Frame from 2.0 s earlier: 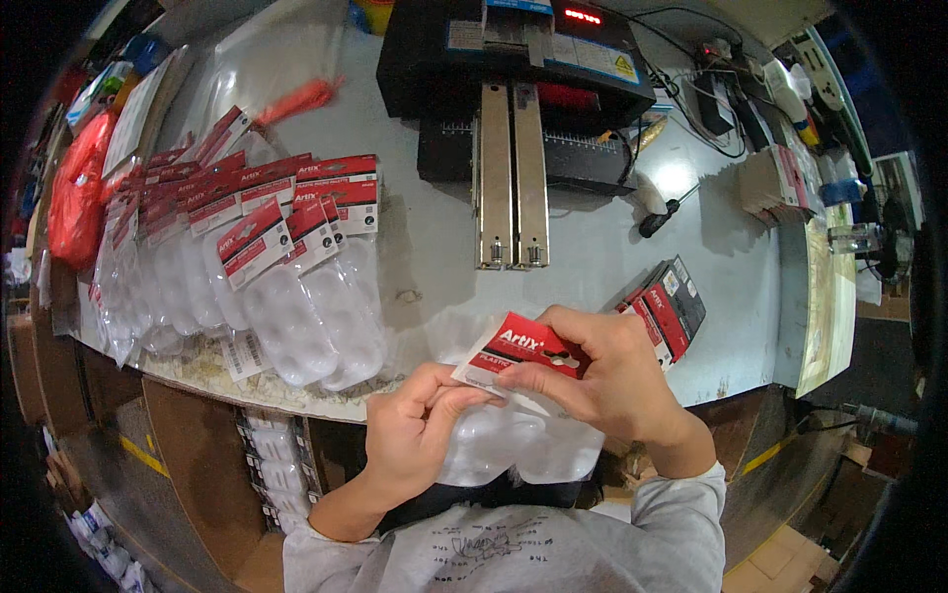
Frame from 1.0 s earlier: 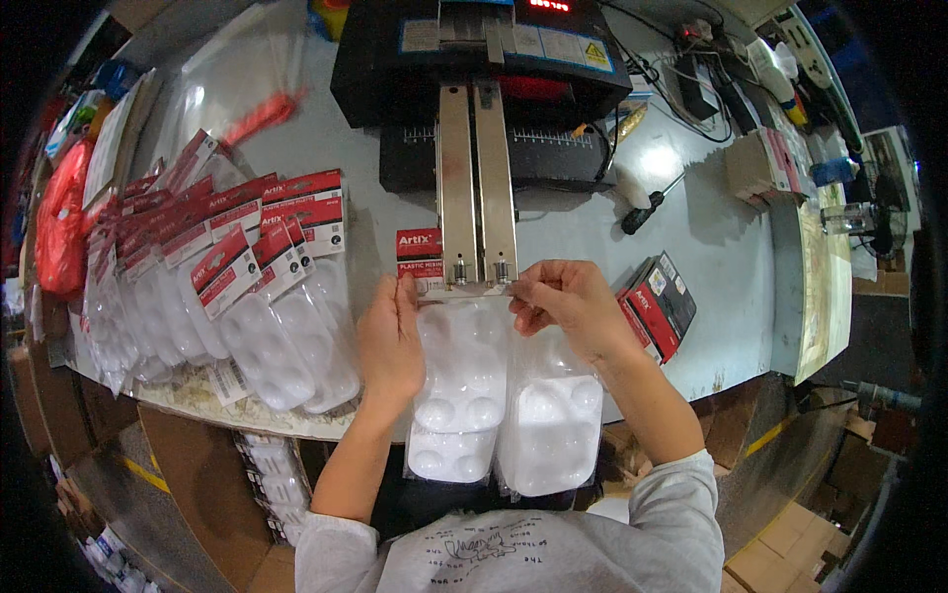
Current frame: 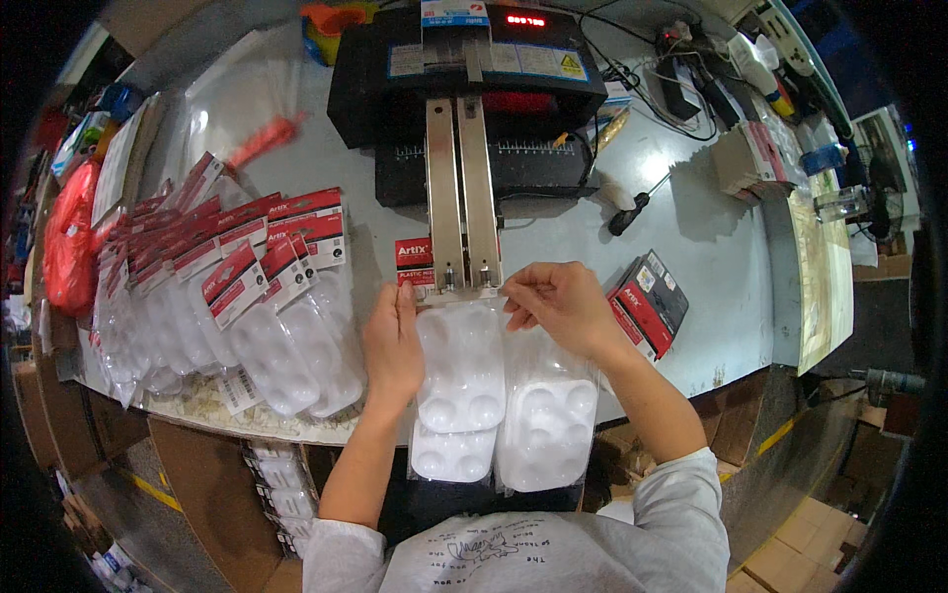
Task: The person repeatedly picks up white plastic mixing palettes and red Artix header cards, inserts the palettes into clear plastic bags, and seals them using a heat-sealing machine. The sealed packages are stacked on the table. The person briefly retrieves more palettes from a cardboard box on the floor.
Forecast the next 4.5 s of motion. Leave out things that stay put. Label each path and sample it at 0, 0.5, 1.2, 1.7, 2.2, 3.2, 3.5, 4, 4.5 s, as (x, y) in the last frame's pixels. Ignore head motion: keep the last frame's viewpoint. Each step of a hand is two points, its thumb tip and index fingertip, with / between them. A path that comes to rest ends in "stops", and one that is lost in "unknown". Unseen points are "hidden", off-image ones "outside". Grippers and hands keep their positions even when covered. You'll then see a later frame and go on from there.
red Artix header card: (432, 268) (226, 297) stops
bagged white mixing palette: (461, 374) (283, 366) stops
red Artix header card: hidden (630, 314) (505, 388) (465, 346) (459, 328) (237, 292) stops
bagged white mixing palette: (452, 455) (461, 428) (460, 467) (458, 436) (458, 424) (288, 368) stops
red Artix header card: hidden hidden hidden hidden hidden (630, 308) (642, 307) (503, 385) (465, 343)
bagged white mixing palette: hidden hidden hidden hidden hidden (456, 422) (442, 419) (459, 462) (458, 436)
left hand: (398, 296)/(403, 309) (427, 378)/(412, 367) (456, 408)/(459, 417) (407, 370)/(425, 371) (408, 342)/(418, 359) (384, 355)/(360, 343) (399, 372)/(391, 376) (449, 410)/(448, 409) (407, 370)/(423, 375)
right hand: (516, 289)/(513, 290) (626, 325)/(661, 275) (496, 418)/(515, 380) (525, 382)/(525, 392) (515, 348)/(519, 366) (611, 335)/(661, 274) (620, 325)/(640, 282) (487, 409)/(502, 377) (526, 376)/(526, 384)

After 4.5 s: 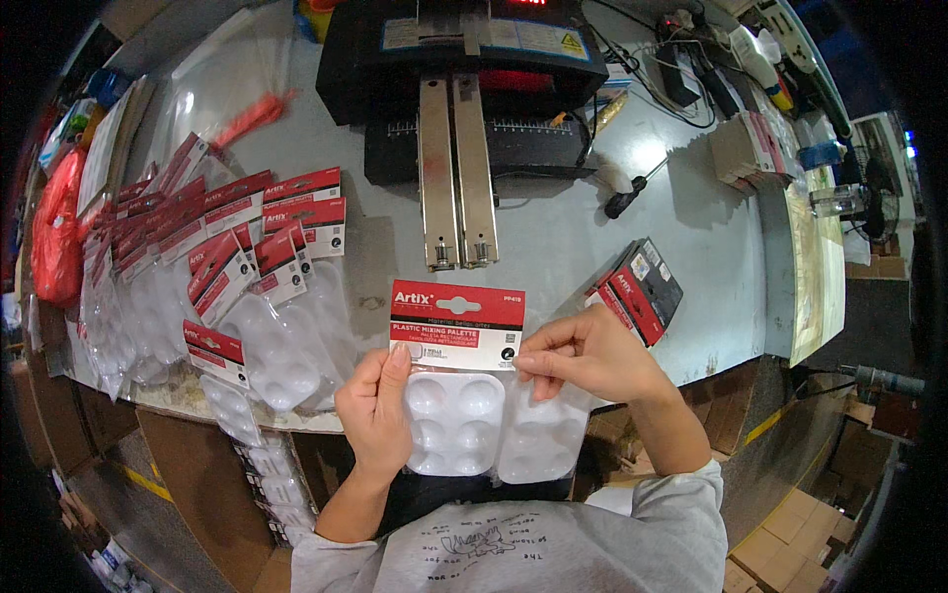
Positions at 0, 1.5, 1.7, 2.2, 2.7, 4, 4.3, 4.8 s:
red Artix header card: (216, 354) (225, 375) (175, 421) hidden hidden hidden hidden hidden
bagged white mixing palette: (231, 411) (238, 419) (185, 458) hidden hidden hidden hidden hidden
red Artix header card: (456, 326) (213, 234) (213, 234) (213, 234) (158, 251) (172, 245) stops
bagged white mixing palette: (452, 423) (215, 325) (215, 325) (215, 325) (153, 336) (179, 320) stops
pile of packaged palettes: (185, 282) (185, 282) (185, 282) (185, 282) (152, 301) (173, 293) stops
red Artix header card: hidden (626, 304) (626, 304) (626, 304) (629, 292) (493, 353) (488, 344) (450, 312)
bagged white mixing palette: hidden (452, 397) (452, 397) (452, 397) (452, 397) (459, 446) (463, 437) (449, 416)
left hand: (399, 354)/(415, 360) (266, 413)/(194, 402) (213, 441)/(151, 442) (348, 306)/(248, 249) (280, 325)/(220, 265) (447, 386)/(459, 386) (429, 375)/(439, 374) (394, 347)/(413, 355)
right hand: (522, 360)/(521, 369) (663, 290)/(666, 284) (659, 289)/(664, 281) (657, 294)/(665, 282) (616, 311)/(666, 258) (476, 376)/(499, 347) (496, 363)/(515, 337) (509, 342)/(517, 359)

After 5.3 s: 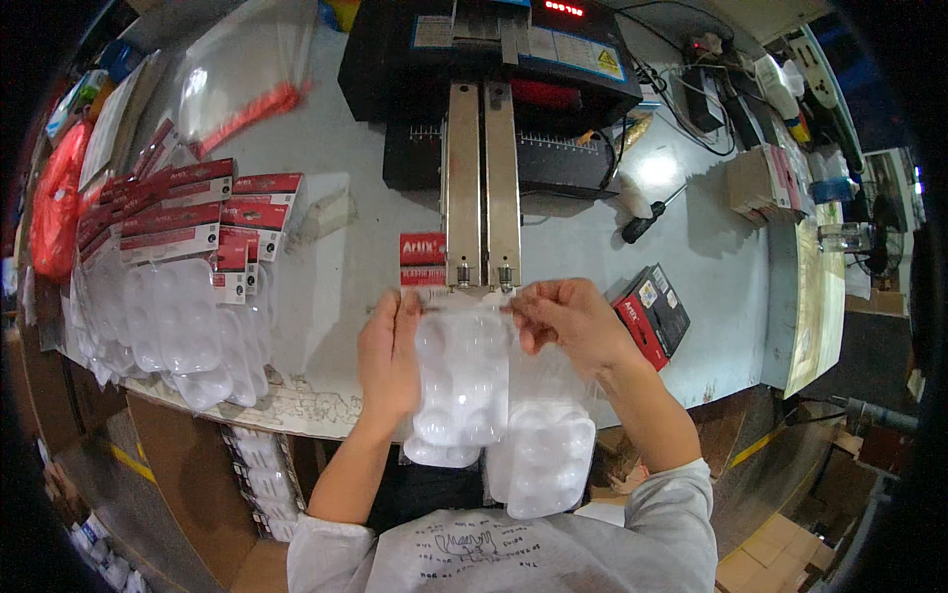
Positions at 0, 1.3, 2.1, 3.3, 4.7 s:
red Artix header card: (438, 265) (302, 264) (302, 264) (302, 264) hidden
bagged white mixing palette: (461, 382) (305, 351) (305, 351) hidden hidden
red Artix header card: hidden (647, 320) (532, 375) (351, 268) (312, 269)
bagged white mixing palette: hidden (528, 431) (488, 456) (374, 377) (302, 361)
red Artix header card: hidden hidden hidden (631, 326) (558, 391)
left hand: (408, 301)/(414, 321) (489, 387)/(475, 384) (472, 399)/(475, 399) (322, 295)/(321, 296) (483, 433)/(487, 423)
right hand: (517, 302)/(510, 322) (637, 345)/(673, 296) (537, 401)/(552, 373) (607, 300)/(622, 276) (543, 432)/(559, 381)

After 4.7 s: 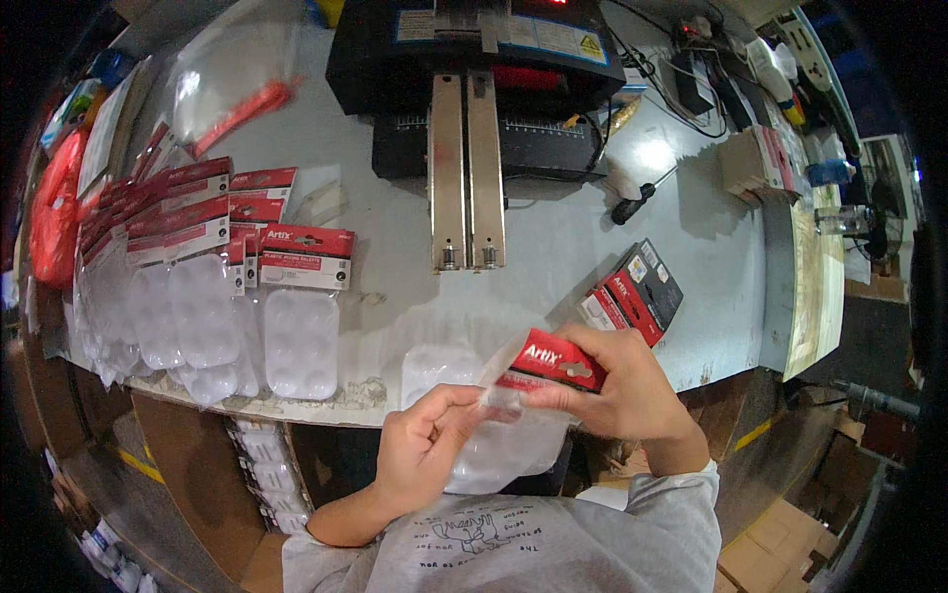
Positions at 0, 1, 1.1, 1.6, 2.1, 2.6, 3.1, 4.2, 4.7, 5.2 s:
red Artix header card: (548, 371) (462, 341) (458, 338) (430, 256) (308, 253) (379, 259) stops
bagged white mixing palette: (492, 445) (457, 437) (456, 438) (456, 372) (338, 358) (369, 347) stops
red Artix header card: hidden hidden hidden hidden hidden (624, 303) (645, 300) (462, 322) (424, 246) (420, 242)
bagged white mixing palette: hidden hidden hidden hidden (513, 394) (463, 397) (469, 431) (457, 419) (453, 347) (458, 350)
left hand: (475, 413)/(479, 404) (405, 372)/(413, 368) (400, 368)/(408, 367) (400, 286)/(405, 305) (298, 287)/(290, 278) (405, 347)/(415, 352) (440, 364)/(455, 352) (406, 352)/(421, 351) (398, 267)/(407, 286) (389, 275)/(399, 284)
right hand: (533, 411)/(548, 360) (540, 335)/(532, 340) (529, 371)/(522, 373) (507, 284)/(502, 301) (541, 297)/(557, 277) (598, 306)/(648, 255) (619, 292)/(649, 261) (527, 361)/(522, 363) (507, 274)/(501, 282) (516, 262)/(507, 277)

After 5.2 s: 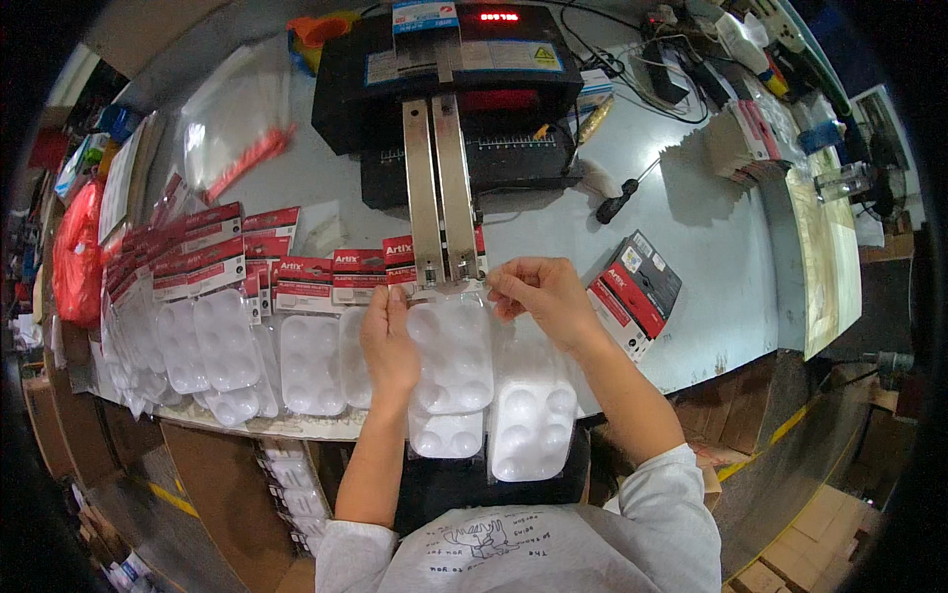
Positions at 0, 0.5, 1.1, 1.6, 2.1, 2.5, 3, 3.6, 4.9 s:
red Artix header card: (415, 264) (247, 282) stops
bagged white mixing palette: (450, 357) (273, 360) stops
red Artix header card: hidden (616, 293) (556, 337) (505, 350) (455, 330) (416, 265) (297, 288) stops
bagged white mixing palette: hidden (437, 409) (491, 417) (472, 435) (455, 420) (444, 359) (301, 367) stops
red Artix header card: hidden hidden hidden hidden hidden hidden (618, 306) (635, 284) (437, 308)
bagged white mixing palette: hidden hidden hidden hidden hidden hidden (495, 385) (480, 403) (444, 393)
left hand: (390, 297)/(401, 305) (495, 383)/(465, 368) (461, 365)/(455, 362) (466, 375)/(470, 373) (401, 362)/(417, 369) (395, 291)/(403, 305) (305, 310)/(283, 305) (439, 349)/(444, 348) (406, 336)/(415, 349)
right hand: (503, 272)/(497, 287) (606, 310)/(656, 256) (548, 358)/(563, 299) (499, 373)/(524, 344) (519, 359)/(518, 361) (496, 280)/(491, 293) (643, 267)/(656, 251) (631, 273)/(651, 252) (497, 330)/(497, 340)

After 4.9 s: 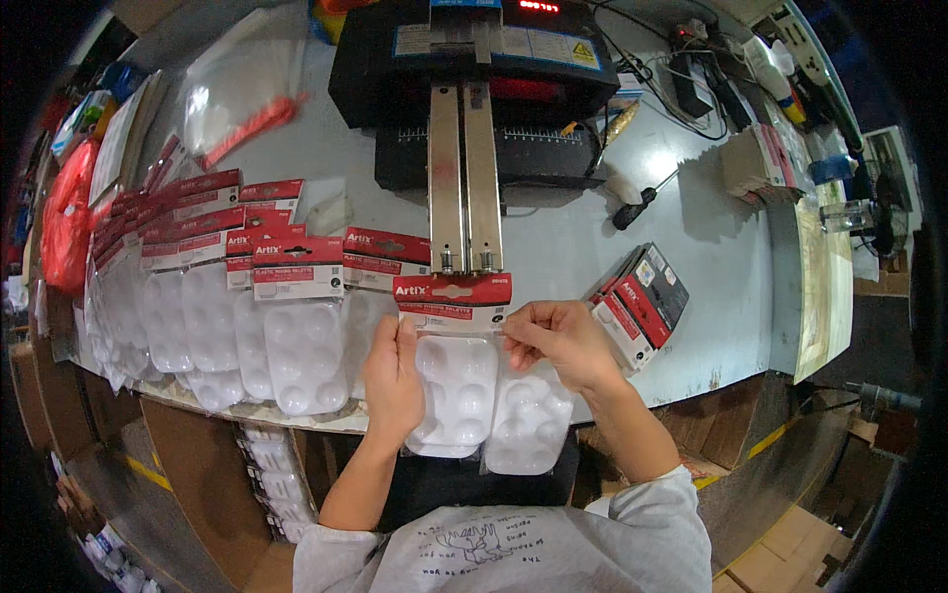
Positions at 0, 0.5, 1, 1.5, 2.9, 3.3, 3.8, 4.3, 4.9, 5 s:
red Artix header card: (452, 302) (452, 301) (400, 281) (349, 255) stops
bagged white mixing palette: (452, 393) (452, 389) (405, 371) (343, 340) stops
red Artix header card: hidden hidden hidden (633, 306) (459, 331) (424, 254) (219, 249) stops
bagged white mixing palette: hidden hidden hidden (435, 420) (446, 420) (452, 354) (237, 332) stops
red Artix header card: hidden hidden hidden hidden hidden hidden (630, 305) (630, 299) (497, 358) (490, 368)
bagged white mixing palette: hidden hidden hidden hidden hidden (434, 431) (434, 431) (434, 431) (456, 451) (450, 449)
left hand: (410, 327)/(417, 341) (402, 311)/(413, 326) (343, 293)/(338, 283) (517, 391)/(497, 380) (408, 361)/(418, 362) (402, 281)/(403, 300) (271, 279)/(251, 275) (326, 336)/(322, 318) (446, 393)/(446, 396) (454, 393)/(452, 395)
right hand: (507, 328)/(504, 338) (511, 310)/(505, 320) (581, 274)/(569, 299) (605, 321)/(662, 266) (518, 369)/(524, 370) (508, 283)/(502, 293) (667, 272)/(665, 269) (611, 319)/(664, 245) (487, 386)/(510, 344) (474, 387)/(500, 354)

